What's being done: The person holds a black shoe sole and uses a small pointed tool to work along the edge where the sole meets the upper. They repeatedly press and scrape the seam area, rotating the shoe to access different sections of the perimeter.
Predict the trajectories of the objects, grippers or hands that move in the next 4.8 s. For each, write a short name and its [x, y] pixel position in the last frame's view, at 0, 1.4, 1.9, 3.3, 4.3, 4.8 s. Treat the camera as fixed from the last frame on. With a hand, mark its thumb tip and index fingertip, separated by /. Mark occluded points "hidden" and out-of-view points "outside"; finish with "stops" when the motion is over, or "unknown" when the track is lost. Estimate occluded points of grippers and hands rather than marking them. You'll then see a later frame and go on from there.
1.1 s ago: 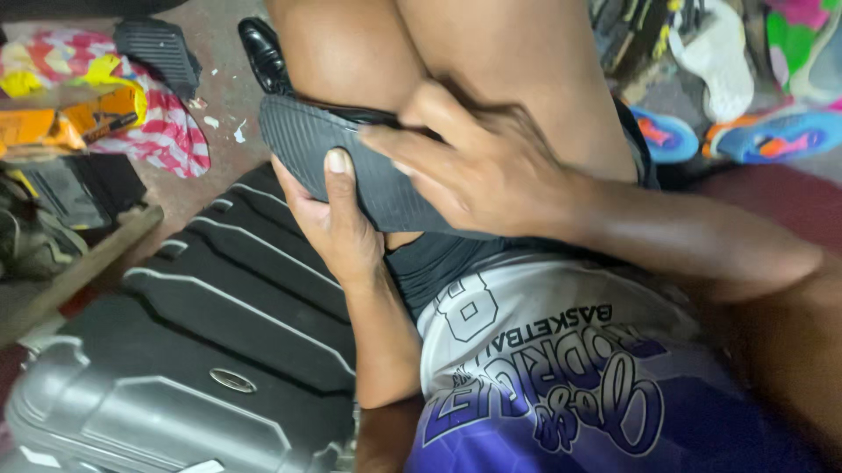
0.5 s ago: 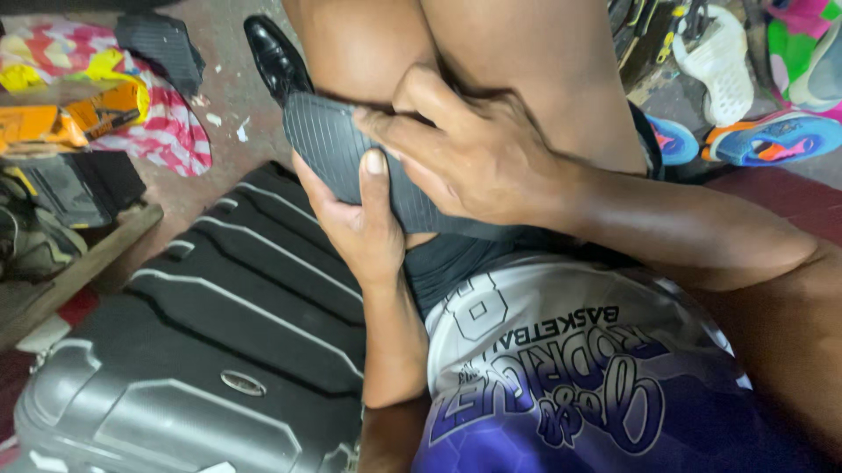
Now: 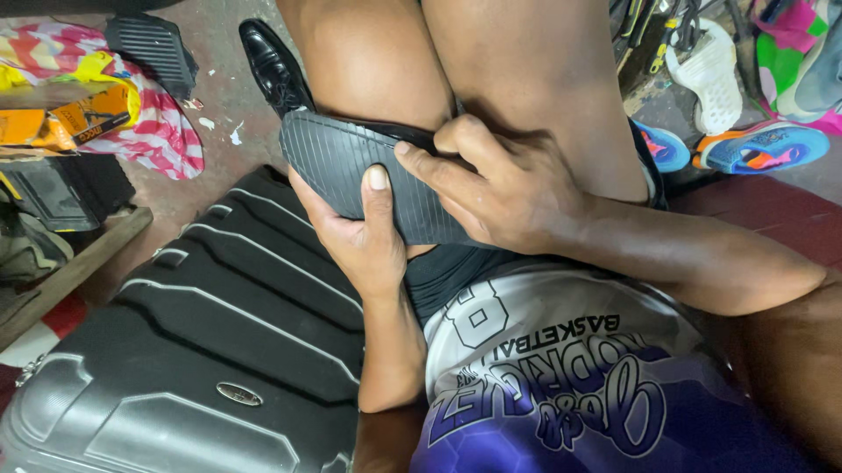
left hand: [374, 169]/[308, 139] [401, 170]/[321, 130] [385, 158]/[311, 126] [414, 174]/[344, 131] [411, 172]/[339, 130] [410, 172]/[333, 126]
right hand: [435, 178]/[404, 150] [444, 188]/[410, 153] [421, 169]/[383, 138] [434, 176]/[398, 139] [436, 177]/[397, 144] [469, 194]/[433, 159]

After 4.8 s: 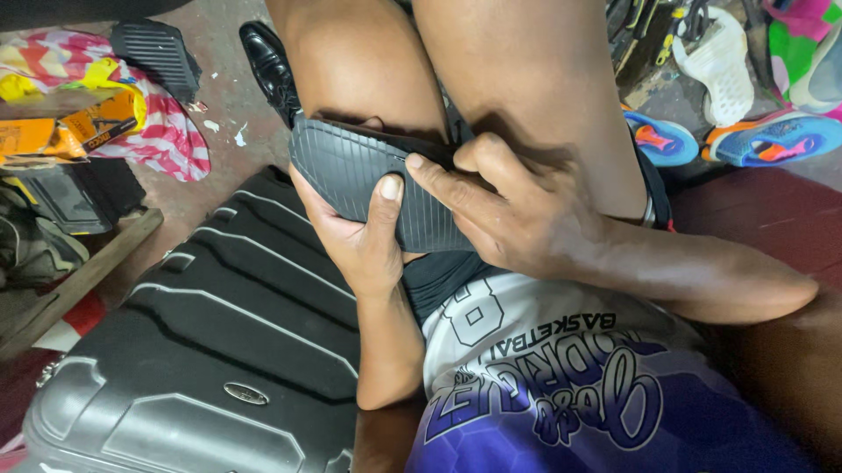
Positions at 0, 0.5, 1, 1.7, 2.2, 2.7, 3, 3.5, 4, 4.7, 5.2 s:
black shoe with ribbed sole: [379, 187] [378, 184] [400, 197] [461, 194] [483, 143] [470, 134] [470, 127] [454, 124] [473, 127] [458, 129] [468, 129]
small wooden-handled pointed tool: hidden hidden [468, 145] [556, 166] [546, 139] [538, 118] [534, 119] [534, 97] hidden hidden hidden
left hand: [396, 176]/[322, 131] [397, 171]/[324, 130] [407, 195]/[317, 141] [496, 206]/[419, 130] [504, 152]/[445, 65] [492, 135]/[429, 54] [491, 137]/[433, 52] [476, 133]/[412, 51] [511, 133]/[448, 47] [487, 126]/[422, 44] [498, 131]/[433, 57]
right hand: [456, 196]/[416, 163] [439, 186]/[395, 152] [454, 160]/[441, 124] [527, 170]/[538, 129] [564, 189]/[564, 136] [550, 189]/[557, 124] [551, 195]/[552, 129] [540, 164]/[552, 102] [536, 133]/[551, 63] [532, 184]/[541, 121] [546, 150]/[553, 88]

